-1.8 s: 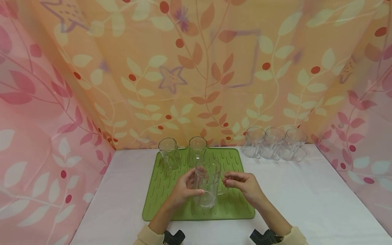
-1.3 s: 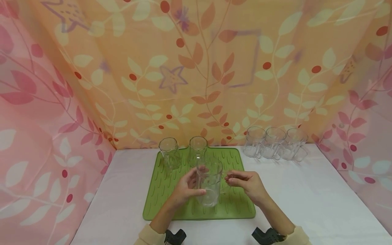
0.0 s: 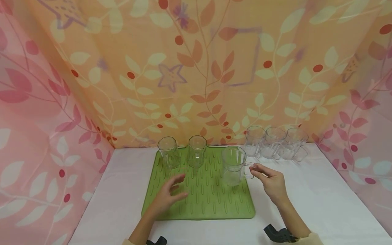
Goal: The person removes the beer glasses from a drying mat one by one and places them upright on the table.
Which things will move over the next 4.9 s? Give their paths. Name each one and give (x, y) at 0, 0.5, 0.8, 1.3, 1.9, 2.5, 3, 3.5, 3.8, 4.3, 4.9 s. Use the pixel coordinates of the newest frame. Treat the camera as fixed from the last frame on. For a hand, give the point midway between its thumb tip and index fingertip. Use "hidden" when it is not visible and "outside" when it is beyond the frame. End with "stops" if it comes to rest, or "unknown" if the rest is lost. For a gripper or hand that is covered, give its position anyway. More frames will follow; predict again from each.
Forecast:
clear glass beer mug: (233, 167) (243, 164) (249, 164) (256, 164) (262, 165) (266, 164) stops
left hand: (186, 184) (175, 189) (170, 190) (164, 191) (159, 194) (154, 199) (150, 202) (149, 208) stops
right hand: (252, 169) (262, 169) (267, 169) (274, 171) (280, 172) (283, 173) (283, 175) (280, 175) (282, 176) (287, 177) (264, 174)

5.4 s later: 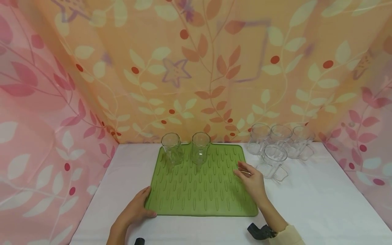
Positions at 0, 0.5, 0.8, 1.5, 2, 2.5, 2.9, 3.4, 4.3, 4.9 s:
clear glass beer mug: (200, 148) (200, 148) (200, 148) (200, 148) (199, 148) (200, 148) (202, 148) (201, 149) (208, 151) (214, 153)
right hand: (236, 167) (212, 165) (205, 163) (198, 161) (194, 161) (197, 159) (203, 157) (206, 157) (219, 154) (228, 156)

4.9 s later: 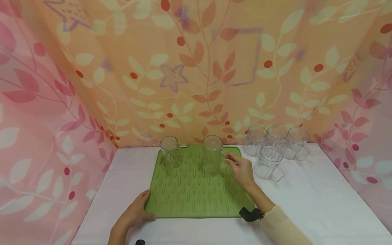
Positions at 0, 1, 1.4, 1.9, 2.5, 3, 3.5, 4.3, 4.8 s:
clear glass beer mug: (212, 154) (218, 161) (216, 163) (216, 162) (216, 163) (215, 161) (215, 158) (212, 154) (210, 157)
right hand: (226, 158) (235, 166) (233, 167) (233, 167) (233, 167) (233, 165) (233, 164) (233, 164) (230, 166)

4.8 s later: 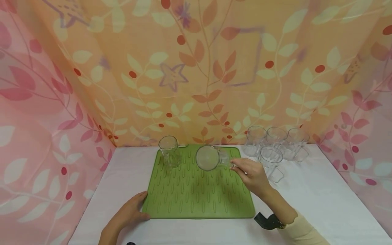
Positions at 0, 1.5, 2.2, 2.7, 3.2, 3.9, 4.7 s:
clear glass beer mug: (209, 157) (208, 162) (207, 162) (205, 164) (205, 165) stops
left hand: (147, 206) (183, 159) (195, 148) (201, 151) (205, 158) stops
right hand: (230, 167) (226, 170) (225, 171) (223, 173) (221, 175) (221, 174) (217, 179)

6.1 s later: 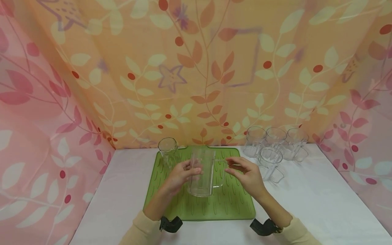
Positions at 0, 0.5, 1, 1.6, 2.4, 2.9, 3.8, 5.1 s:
clear glass beer mug: (202, 172) (202, 175) (201, 175) (203, 177) (205, 179) (207, 178) (218, 168) (256, 146)
left hand: (200, 166) (201, 169) (199, 170) (201, 172) (203, 175) (204, 175) (199, 180) (163, 189)
right hand: (226, 167) (228, 167) (226, 170) (223, 171) (224, 174) (228, 174) (239, 167) (278, 153)

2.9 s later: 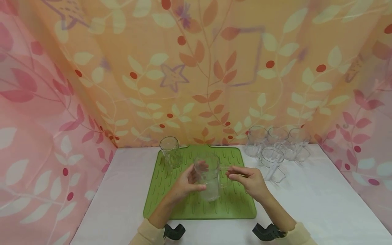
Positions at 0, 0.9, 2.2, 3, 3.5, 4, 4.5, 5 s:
clear glass beer mug: (208, 178) (219, 168) (258, 146) (283, 138) (297, 139) (307, 142) (308, 152) (300, 161)
left hand: (206, 175) (201, 179) (165, 187) (156, 195) (155, 197) (153, 200) (152, 202) (151, 204)
right hand: (229, 173) (241, 167) (280, 152) (308, 147) (322, 149) (332, 155) (331, 163) (319, 170)

